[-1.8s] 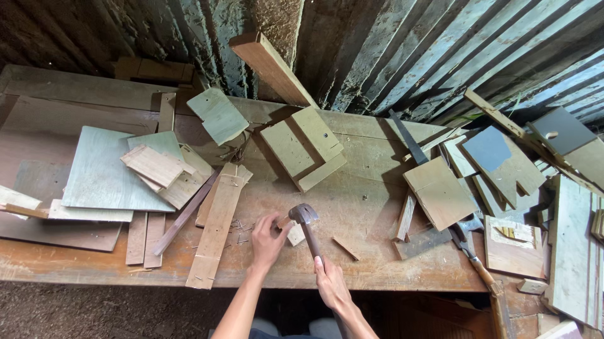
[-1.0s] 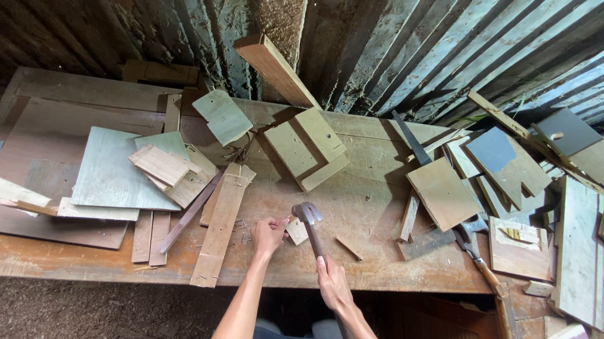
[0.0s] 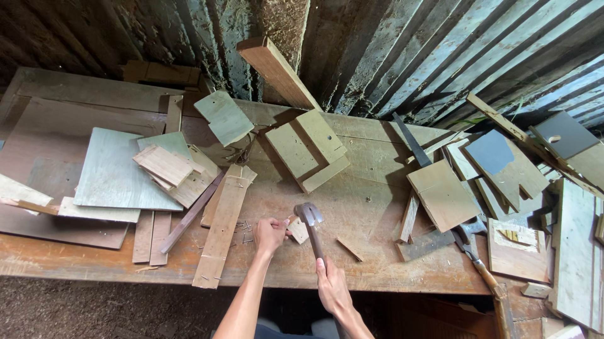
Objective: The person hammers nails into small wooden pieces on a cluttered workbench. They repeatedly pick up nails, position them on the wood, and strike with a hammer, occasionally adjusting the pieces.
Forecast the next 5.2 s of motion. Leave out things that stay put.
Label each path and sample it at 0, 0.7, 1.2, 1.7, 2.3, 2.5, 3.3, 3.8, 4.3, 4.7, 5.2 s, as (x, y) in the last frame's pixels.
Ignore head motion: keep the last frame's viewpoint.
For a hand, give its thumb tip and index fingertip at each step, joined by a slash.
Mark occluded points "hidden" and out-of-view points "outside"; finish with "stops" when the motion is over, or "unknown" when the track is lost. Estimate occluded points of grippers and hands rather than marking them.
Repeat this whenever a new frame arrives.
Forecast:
claw hammer with wooden handle: (315, 245) (315, 245) (318, 245) (319, 245) (334, 249) (331, 249) (319, 243) (321, 238) (315, 241) (318, 243) (319, 244)
left hand: (288, 220)/(285, 229) (288, 220)/(285, 228) (288, 221)/(285, 227) (289, 219)/(285, 226) (308, 242)/(286, 209) (306, 244)/(294, 209) (290, 215)/(285, 213) (290, 214)/(286, 221) stops
right hand: (321, 257)/(319, 272) (320, 255)/(320, 271) (323, 259)/(319, 275) (326, 256)/(322, 275) (339, 258)/(331, 275) (335, 258)/(328, 275) (323, 250)/(321, 269) (324, 251)/(319, 266) (320, 250)/(316, 267) (322, 253)/(323, 268) (324, 256)/(321, 269)

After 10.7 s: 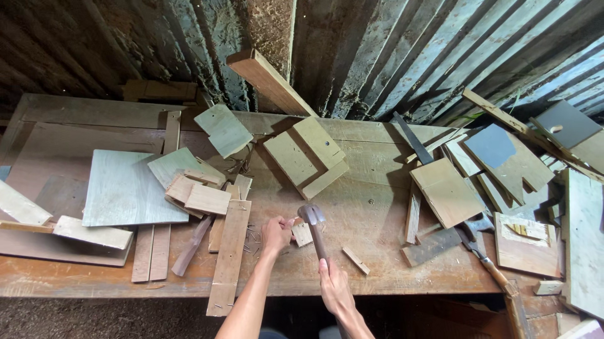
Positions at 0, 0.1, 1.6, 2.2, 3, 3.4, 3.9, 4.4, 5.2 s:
right hand: (325, 260)/(322, 274) (327, 261)/(321, 274) (325, 263)/(324, 269) (325, 265)/(324, 278) (321, 243)/(317, 257) (325, 255)/(317, 265) (326, 258)/(321, 267) stops

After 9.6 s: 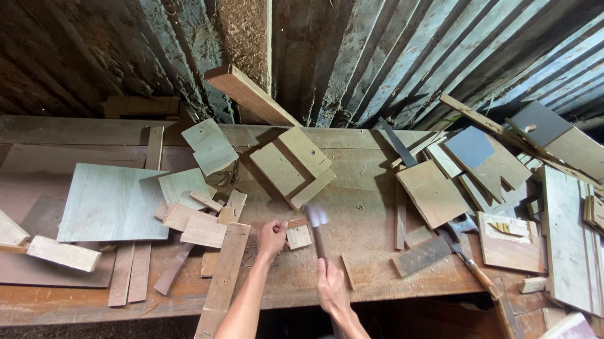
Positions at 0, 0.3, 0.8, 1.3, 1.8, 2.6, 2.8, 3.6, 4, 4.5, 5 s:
claw hammer with wooden handle: (320, 248) (321, 243) (318, 245) (318, 248) (341, 252) (353, 256) (360, 256) (343, 261) (320, 259) (319, 261) (335, 261)
small nailed wooden block assembly: (298, 234) (299, 234) (298, 233) (298, 234) (300, 233) (306, 230) (314, 232) (316, 231) (305, 235) stops
short narrow wooden strip: (349, 271) (349, 271) (349, 271) (349, 271) (349, 271) (349, 271) (349, 271) (349, 271) (349, 271) (349, 271) (309, 244)
left hand: (288, 223)/(285, 233) (287, 223)/(284, 232) (287, 222)/(285, 232) (287, 223)/(285, 231) (294, 227)/(286, 218) (297, 230)/(289, 231) (325, 246)/(308, 235) (316, 239)/(311, 234) (282, 250)/(278, 246) (282, 255)/(282, 251) (303, 256)/(298, 247)
right hand: (325, 261)/(319, 271) (324, 255)/(322, 268) (322, 258)/(318, 272) (320, 257)/(320, 269) (344, 257)/(337, 274) (358, 259)/(350, 276) (363, 259)/(355, 276) (347, 266)/(341, 283) (321, 264)/(322, 280) (320, 267)/(322, 283) (333, 266)/(333, 281)

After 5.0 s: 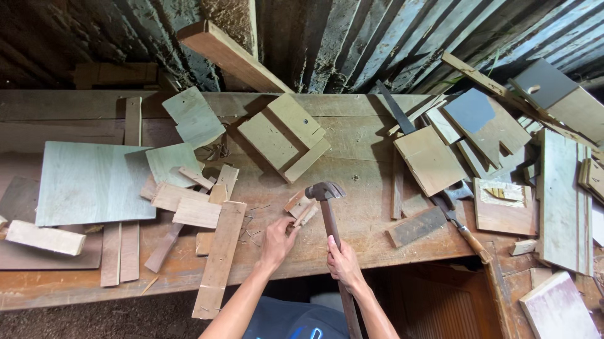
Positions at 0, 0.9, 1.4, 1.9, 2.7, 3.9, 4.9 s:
claw hammer with wooden handle: (332, 232) (343, 237) (342, 242) (350, 241) (346, 240) (342, 237) (354, 238)
small nailed wooden block assembly: (299, 205) (305, 204) (308, 205) (306, 203) (304, 205) (307, 205) (310, 201)
left hand: (300, 228)/(295, 219) (301, 223)/(300, 216) (305, 220)/(301, 211) (302, 215)/(300, 219) (307, 228)/(297, 219) (299, 219)/(302, 216) (308, 209)/(308, 205)
right hand: (331, 237)/(330, 252) (341, 242)/(340, 258) (345, 247)/(341, 264) (352, 246)/(348, 262) (348, 245)/(343, 262) (343, 244)/(339, 260) (358, 244)/(350, 260)

